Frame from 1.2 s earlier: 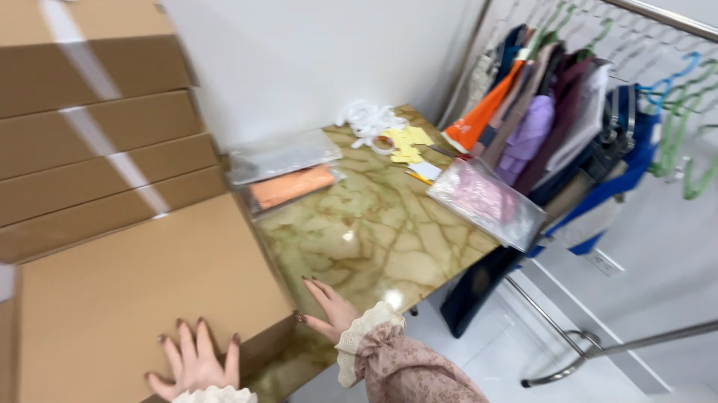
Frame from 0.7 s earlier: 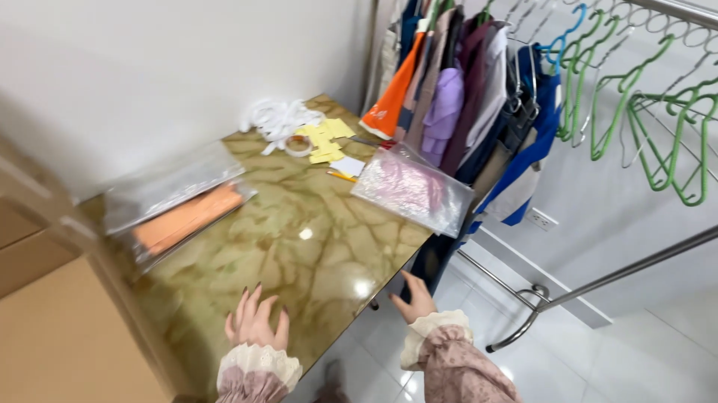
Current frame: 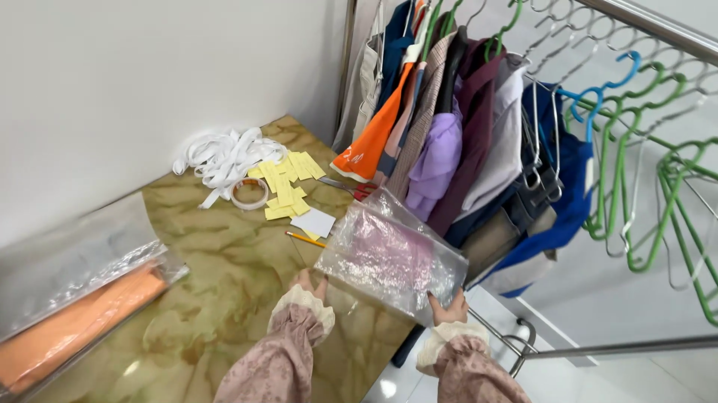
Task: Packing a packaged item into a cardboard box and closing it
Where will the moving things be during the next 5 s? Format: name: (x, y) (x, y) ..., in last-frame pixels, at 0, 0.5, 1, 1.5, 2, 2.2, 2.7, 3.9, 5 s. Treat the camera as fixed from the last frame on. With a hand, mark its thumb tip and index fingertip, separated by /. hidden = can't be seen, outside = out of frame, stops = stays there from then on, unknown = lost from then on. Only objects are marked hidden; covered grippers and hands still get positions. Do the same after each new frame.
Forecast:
pink garment in clear plastic bag: (392, 255) (393, 255) (395, 259) (347, 269) (363, 281) (367, 288) (342, 284) (57, 257) (32, 259)
yellow pencil: (305, 240) (305, 240) (305, 240) (305, 240) (305, 240) (305, 240) (305, 240) (305, 240) (320, 268)
left hand: (323, 281)/(310, 273) (343, 244)/(333, 260) (337, 256)/(335, 261) (283, 279)/(273, 295) (303, 285)/(289, 299) (308, 286)/(295, 301) (275, 288)/(262, 307) outside (282, 322)/(254, 313)
right hand: (430, 294)/(461, 287) (437, 273)/(456, 281) (441, 260)/(447, 257) (402, 245)/(407, 245) (415, 274)/(421, 272) (424, 282)/(430, 280) (406, 269)/(411, 269) (166, 212)/(184, 192) (328, 281)/(330, 279)

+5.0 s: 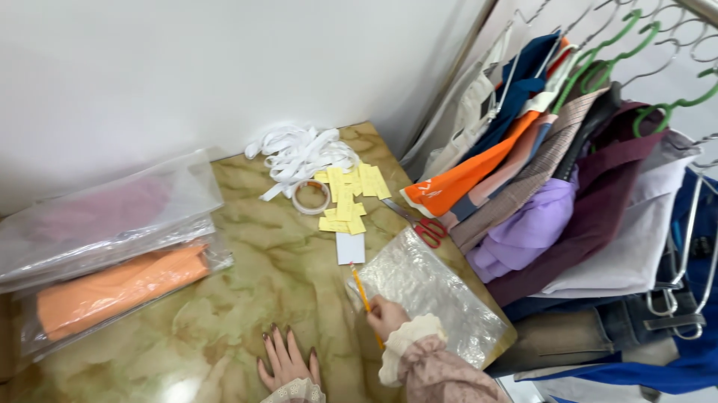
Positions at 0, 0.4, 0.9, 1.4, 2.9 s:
yellow pencil: (365, 300) (381, 233) (364, 201) (373, 206) (373, 206)
left hand: (312, 349)/(287, 330) (313, 350)/(289, 327) (313, 347)/(290, 325) (314, 345)/(292, 322) (302, 360)/(283, 335)
right hand: (368, 314)/(370, 312) (385, 249)/(387, 252) (370, 217)/(370, 211) (378, 327)/(385, 292) (334, 355)/(345, 321)

